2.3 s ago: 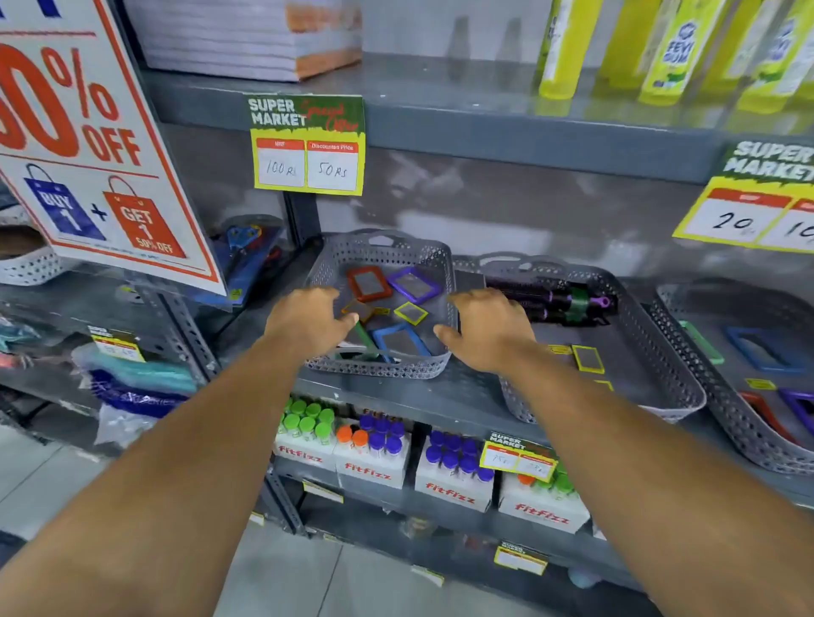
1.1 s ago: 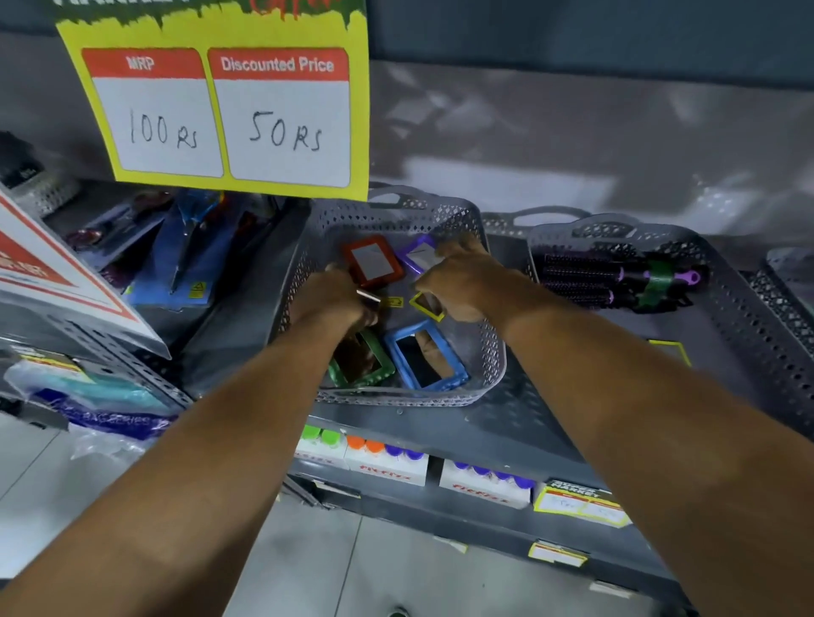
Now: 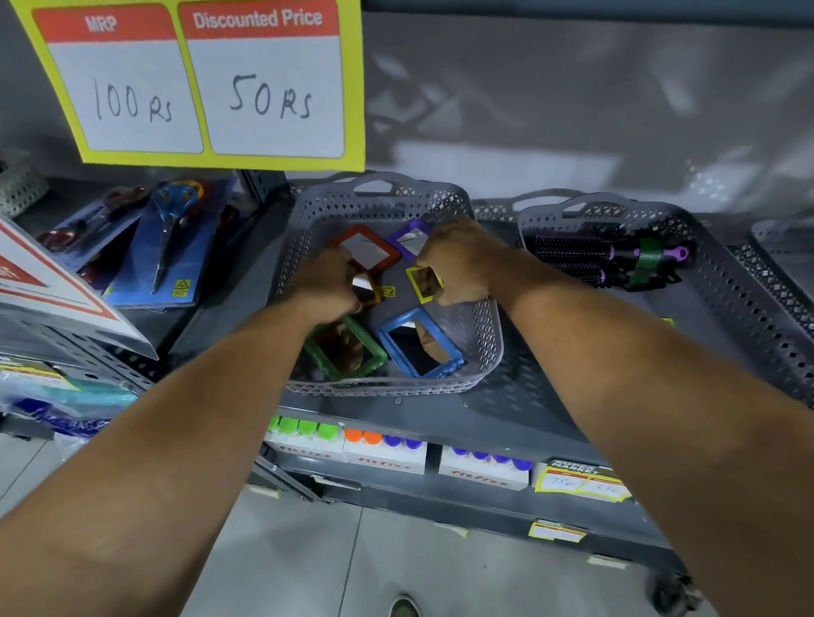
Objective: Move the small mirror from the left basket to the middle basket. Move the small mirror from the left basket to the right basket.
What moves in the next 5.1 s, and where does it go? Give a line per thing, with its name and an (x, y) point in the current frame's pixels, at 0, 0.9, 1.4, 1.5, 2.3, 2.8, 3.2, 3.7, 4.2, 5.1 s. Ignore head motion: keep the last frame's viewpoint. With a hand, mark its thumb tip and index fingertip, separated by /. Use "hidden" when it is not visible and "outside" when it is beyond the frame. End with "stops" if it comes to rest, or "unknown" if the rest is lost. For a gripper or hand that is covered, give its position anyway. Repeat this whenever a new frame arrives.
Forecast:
small orange-framed mirror: (364, 288) (549, 269) (610, 315) (609, 329) (605, 337) (606, 339) (605, 338) (610, 337) (610, 337) (603, 338)
small yellow-framed mirror: (425, 282) (651, 257) (696, 303) (698, 311) (676, 332) (672, 335) (670, 333) (667, 332) (668, 332) (663, 339)
left hand: (357, 308)/(367, 278) (536, 302)/(535, 257) (602, 340)/(594, 276) (601, 345)/(594, 284) (590, 356)/(584, 316) (590, 353)/(585, 318) (592, 357)/(587, 319) (594, 355)/(593, 324) (599, 358)/(596, 309) (355, 271)/(344, 225)
right hand: (439, 295)/(434, 283) (655, 284)/(640, 233) (701, 324)/(681, 266) (700, 334)/(678, 276) (678, 352)/(654, 291) (679, 355)/(655, 295) (669, 353)/(668, 325) (678, 357)/(651, 313) (680, 354)/(653, 295) (548, 264)/(539, 209)

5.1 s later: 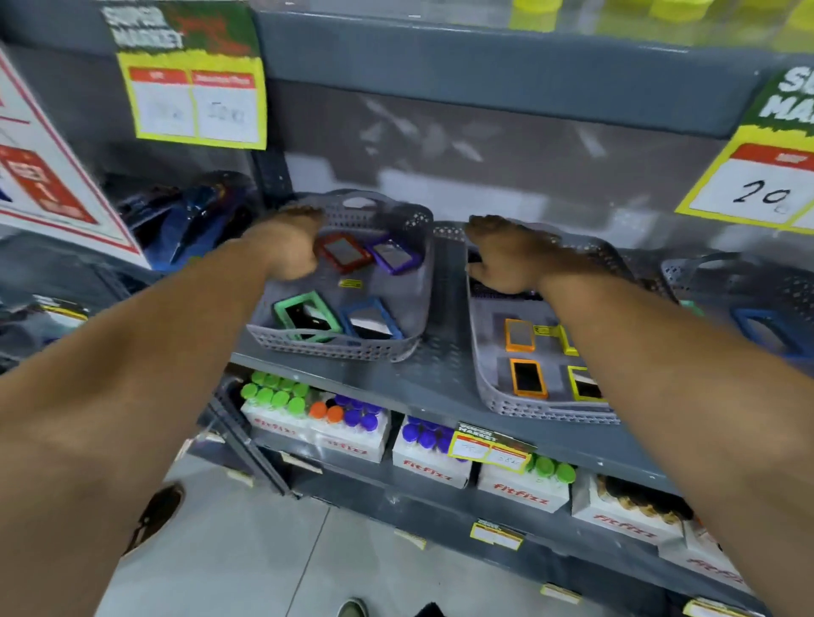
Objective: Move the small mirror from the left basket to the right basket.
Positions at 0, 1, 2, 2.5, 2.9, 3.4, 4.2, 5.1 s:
green-framed mirror: (307, 317) (319, 317) (319, 300) (341, 273) (488, 285) (671, 339) (759, 331) (727, 328)
blue-framed mirror: (370, 321) (363, 318) (360, 309) (413, 272) (580, 300) outside outside (797, 332)
left hand: (319, 254)/(318, 221) (301, 328)/(293, 316) (311, 324)/(302, 304) (332, 313)/(336, 272) (474, 330)/(476, 287) (661, 384)/(644, 321) (747, 368)/(732, 323) (723, 358)/(706, 313)
right hand: (469, 266)/(470, 224) (394, 337)/(359, 290) (385, 337)/(368, 311) (439, 307)/(426, 275) (604, 344)/(593, 312) outside/(801, 338) outside outside/(800, 332)

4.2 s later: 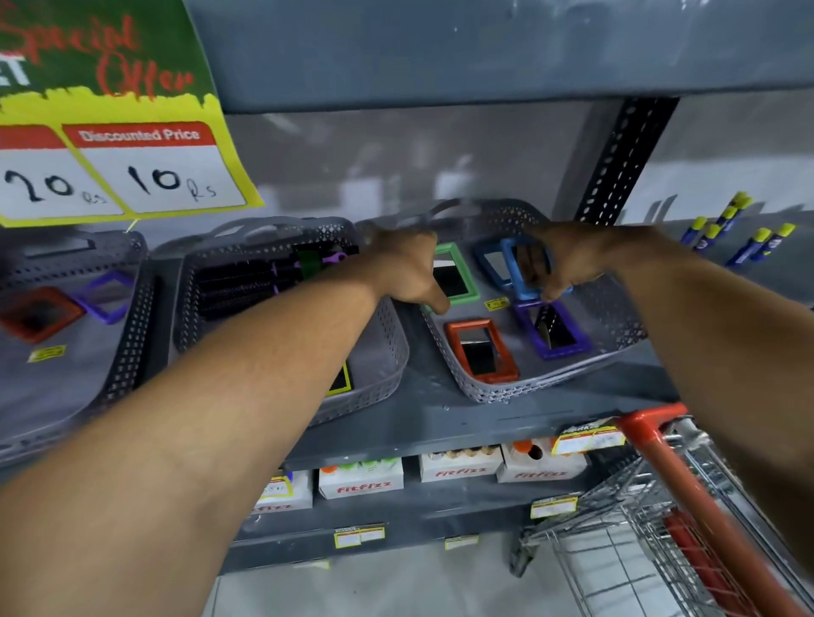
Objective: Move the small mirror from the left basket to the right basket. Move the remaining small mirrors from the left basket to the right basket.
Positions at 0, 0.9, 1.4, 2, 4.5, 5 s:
blue-framed mirror: (530, 268) (503, 262) (497, 266) (496, 266) hidden hidden
left hand: (444, 314)/(430, 274) (455, 302)/(438, 263) (452, 301)/(434, 266) (447, 300)/(434, 269) unknown
right hand: (545, 305)/(528, 246) (530, 286)/(517, 256) (517, 285)/(493, 247) (520, 286)/(498, 251) unknown

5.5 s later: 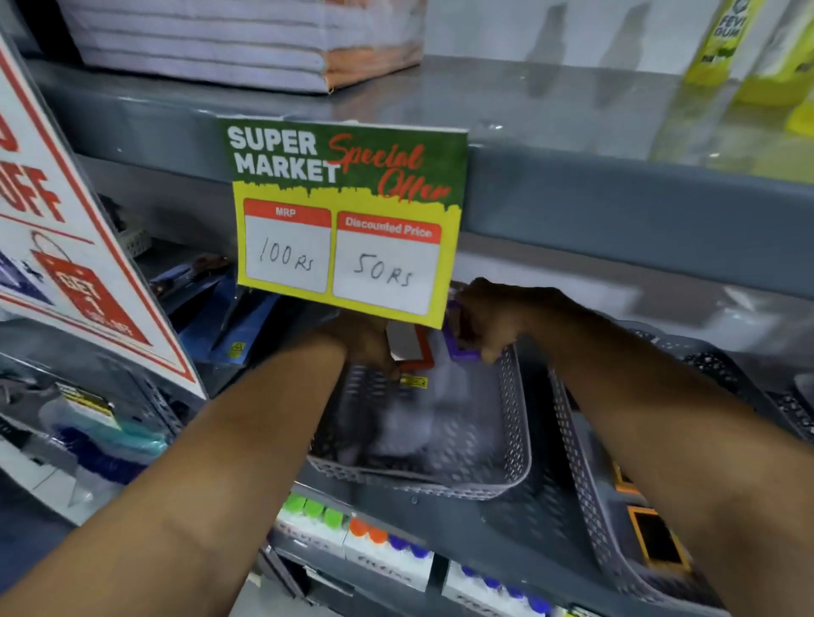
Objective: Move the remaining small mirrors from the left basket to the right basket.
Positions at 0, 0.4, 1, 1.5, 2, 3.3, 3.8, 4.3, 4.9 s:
red-framed mirror: (407, 343) (450, 346) (696, 411) outside outside outside outside outside outside
purple-framed mirror: (460, 331) (527, 336) (804, 411) outside outside outside outside outside outside
left hand: (396, 378)/(402, 338) (436, 385)/(447, 337) (678, 462)/(674, 374) outside outside outside outside outside outside
right hand: (494, 367)/(475, 337) (566, 378)/(540, 325) outside outside outside outside outside outside outside

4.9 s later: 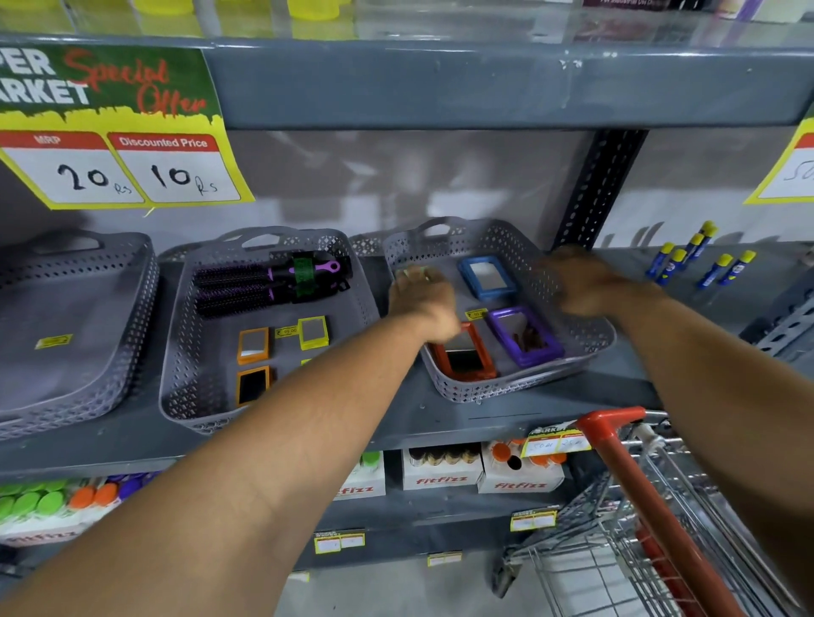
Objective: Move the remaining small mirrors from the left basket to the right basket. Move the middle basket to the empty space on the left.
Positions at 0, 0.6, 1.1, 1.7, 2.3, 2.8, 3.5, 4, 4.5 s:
gray perforated basket: (496, 309) (489, 312) (495, 312) (524, 302) stops
gray perforated basket with hairbrushes: (271, 329) (271, 329) (271, 329) (271, 329) (280, 327) (280, 326) (301, 320) stops
gray perforated basket: (61, 333) (61, 333) (61, 333) (61, 333) (61, 333) (61, 333) (109, 329) (117, 329) (123, 326)
left hand: (443, 328)/(425, 274) (411, 310)/(412, 301) (410, 298)/(411, 299) (167, 326)/(160, 321) (154, 345)/(159, 340) (153, 330)/(160, 329) outside outside outside
right hand: (551, 300)/(535, 269) (591, 328)/(595, 318) (584, 317)/(590, 296) (366, 291)/(382, 298) (387, 323)/(387, 312) (374, 328)/(377, 308) (71, 376)/(130, 354) (29, 398)/(112, 403) (68, 371)/(122, 342)

